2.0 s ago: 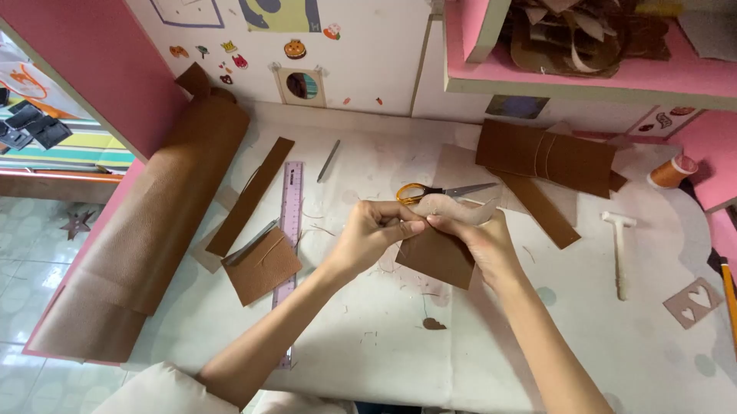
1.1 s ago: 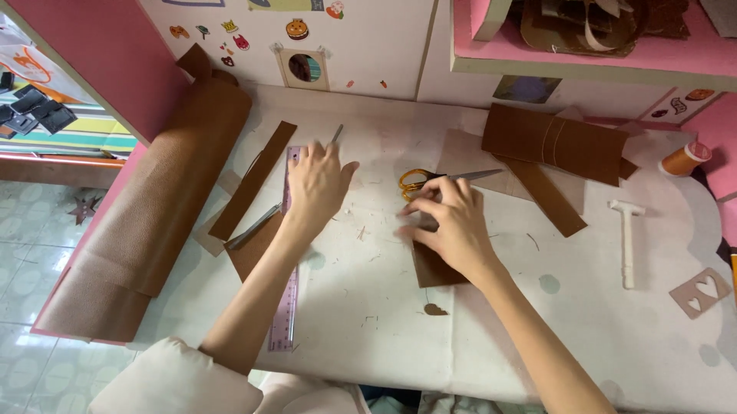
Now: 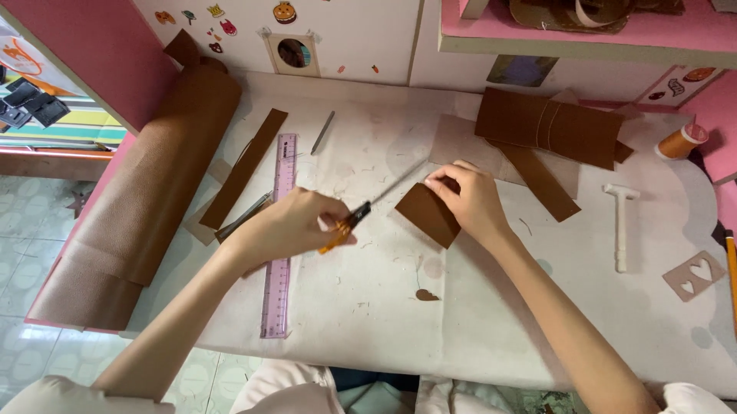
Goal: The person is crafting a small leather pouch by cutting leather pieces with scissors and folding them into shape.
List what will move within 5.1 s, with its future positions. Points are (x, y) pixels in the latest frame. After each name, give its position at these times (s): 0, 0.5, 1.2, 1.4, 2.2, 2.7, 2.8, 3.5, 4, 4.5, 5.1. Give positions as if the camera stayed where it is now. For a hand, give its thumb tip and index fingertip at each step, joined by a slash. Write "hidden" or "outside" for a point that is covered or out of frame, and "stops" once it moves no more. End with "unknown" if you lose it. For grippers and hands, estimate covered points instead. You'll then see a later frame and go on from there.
orange-handled scissors: (363, 212) (390, 205) (391, 206) (390, 207) (357, 227) (350, 246) stops
sewing needle with tan thread: (427, 181) (439, 170) (435, 171) (435, 172) (439, 167) (412, 178) (411, 179) (389, 168) (388, 185) (398, 176) (394, 171)
left hand: (349, 242)/(349, 238) (369, 226)/(349, 225) (369, 221)/(353, 226) (369, 222)/(351, 226) (340, 231)/(343, 228) (412, 192)/(408, 189) (412, 190)/(411, 186) (377, 164)/(392, 160) (379, 178)/(384, 193) (387, 172)/(390, 183) (379, 163)/(388, 167)
right hand: (429, 181)/(429, 179) (442, 166)/(437, 167) (438, 164)/(435, 167) (438, 165)/(435, 167) (442, 163)/(439, 167) (412, 173)/(410, 179) (415, 173)/(413, 175) (383, 179)/(387, 183) (390, 186)/(388, 186) (408, 170)/(404, 178) (398, 180)/(402, 179)

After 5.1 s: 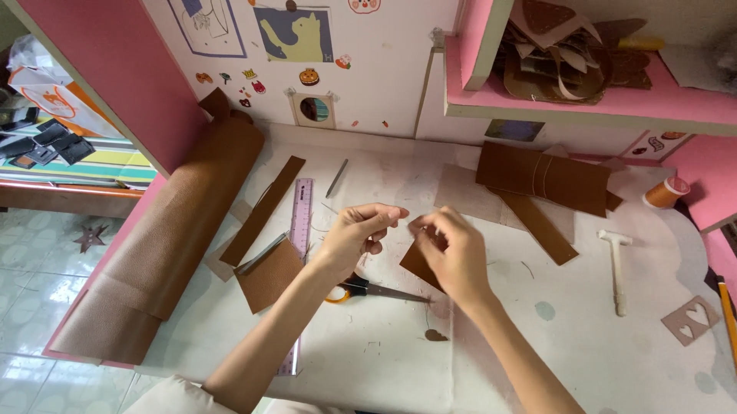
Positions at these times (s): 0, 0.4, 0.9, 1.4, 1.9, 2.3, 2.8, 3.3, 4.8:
sewing needle with tan thread: (409, 220) (404, 228) (413, 228) (415, 228) (418, 228) (411, 228) (410, 221) (417, 226) (412, 234)
left hand: (395, 212)/(403, 215) (402, 225)/(402, 237) (403, 225)/(410, 234) (410, 233)/(412, 233) (403, 230)/(416, 225) (408, 231)/(410, 220) (397, 222)/(403, 205) (410, 228)/(413, 225) (410, 237)/(412, 242)
right hand: (412, 228)/(416, 227) (408, 230)/(409, 231) (417, 222)/(416, 231) (418, 226)/(421, 233) (421, 234)/(423, 233) (418, 234)/(418, 233) (430, 223)/(426, 228) (425, 226)/(424, 231) (417, 239)/(417, 235)

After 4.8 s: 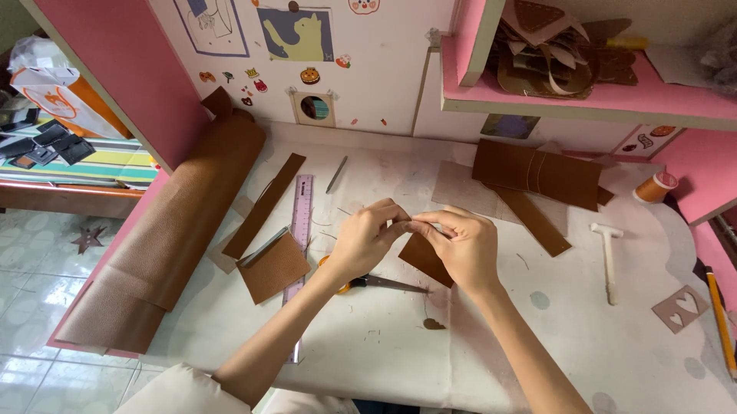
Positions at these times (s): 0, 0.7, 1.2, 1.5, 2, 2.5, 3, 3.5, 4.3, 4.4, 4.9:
folded brown leather pouch with curved flap: (424, 255) (424, 255) (424, 255) (424, 255) (424, 255) (424, 255) (424, 255) (424, 255) (418, 240) (408, 237) (403, 240)
sewing needle with tan thread: (410, 222) (409, 223) (400, 208) (406, 213) (418, 221) (396, 197) (433, 248) hidden hidden hidden hidden
left hand: (408, 225)/(410, 231) (399, 219)/(405, 225) (337, 198)/(326, 207) (337, 212)/(333, 211) (324, 167)/(326, 156) (274, 108)/(275, 101) (439, 235)/(448, 247) unknown
right hand: (414, 226)/(414, 222) (413, 229)/(414, 226) (463, 197)/(458, 203) (477, 206)/(469, 213) (547, 258)/(540, 255) (582, 289)/(581, 288) (399, 283)/(389, 275) (478, 239)/(471, 249) (426, 219)/(424, 228) (430, 223)/(424, 234) (421, 240)/(424, 253)

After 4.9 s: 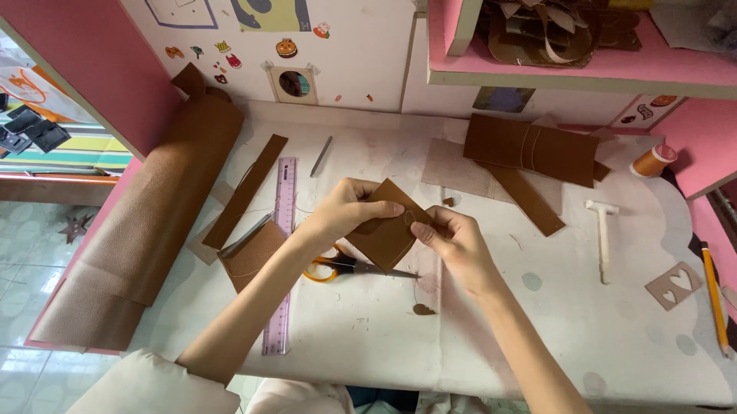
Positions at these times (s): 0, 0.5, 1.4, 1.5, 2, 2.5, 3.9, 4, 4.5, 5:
folded brown leather pouch with curved flap: (389, 225) (361, 233) (384, 220) (384, 220) (387, 224) (386, 225) (398, 221) (397, 222) (395, 224) (399, 214)
small teardrop-shaped leather cutout: (423, 309) (423, 309) (423, 309) (423, 309) (416, 298) (399, 225) hidden hidden hidden hidden
left hand: (406, 217)/(403, 214) (363, 238)/(360, 229) (376, 206)/(378, 214) (375, 200)/(377, 215) (386, 233)/(379, 224) (383, 226)/(390, 225) (393, 229)/(390, 220) (392, 232)/(389, 223) (391, 235)/(387, 227) (393, 228)/(390, 220)
right hand: (409, 224)/(413, 236) (456, 217)/(455, 210) (423, 303)/(424, 307) (426, 298)/(425, 300) (415, 305)/(418, 299) (401, 224)/(400, 218) (398, 223)/(401, 212) (397, 226)/(399, 221) (396, 229)/(399, 227) (404, 228)/(400, 222)

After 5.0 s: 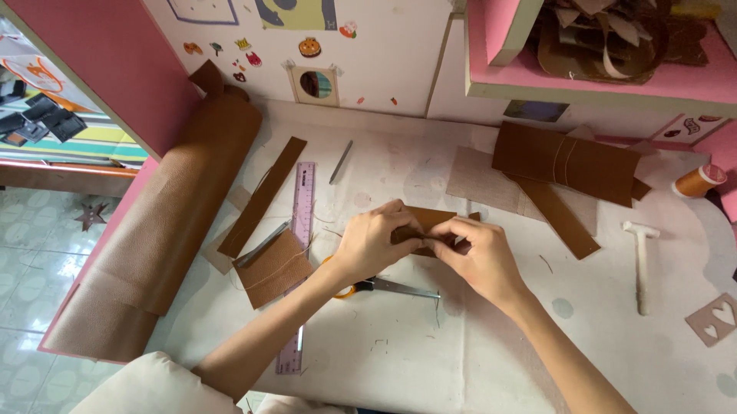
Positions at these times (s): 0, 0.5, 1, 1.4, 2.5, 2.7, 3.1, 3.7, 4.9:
folded brown leather pouch with curved flap: (426, 231) (423, 246) (424, 245) (423, 239) (427, 252) (424, 254) (422, 267) (424, 248) (421, 246)
left hand: (418, 245)/(415, 235) (420, 252)/(418, 246) (420, 247)/(418, 241) (419, 240)/(417, 234) (423, 259)/(420, 251) (421, 260)/(420, 254) (422, 271)/(422, 265) (379, 220)/(393, 236) (423, 249)/(441, 235)
right hand: (430, 245)/(426, 239) (427, 245)/(424, 244) (441, 233)/(429, 246) (438, 235)/(428, 238) (429, 249)/(431, 256) (429, 251)/(432, 259) (430, 273)/(429, 272) (434, 263)/(434, 260) (445, 249)/(445, 249)

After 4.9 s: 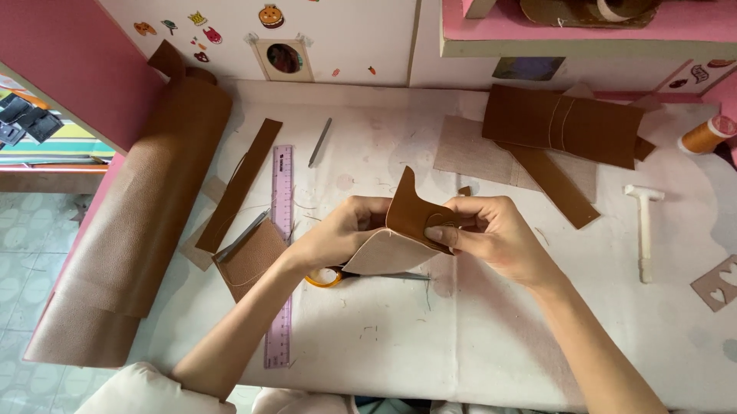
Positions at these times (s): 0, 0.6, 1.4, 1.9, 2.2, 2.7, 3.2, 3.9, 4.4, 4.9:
left hand: (405, 234)/(425, 217) (404, 233)/(414, 225) (407, 236)/(411, 236) (407, 234)/(414, 235) (406, 235)/(412, 235) (403, 241)/(411, 241) (401, 240)/(413, 239) (402, 241)/(413, 239) (401, 247)/(419, 238) (400, 245)/(419, 237)

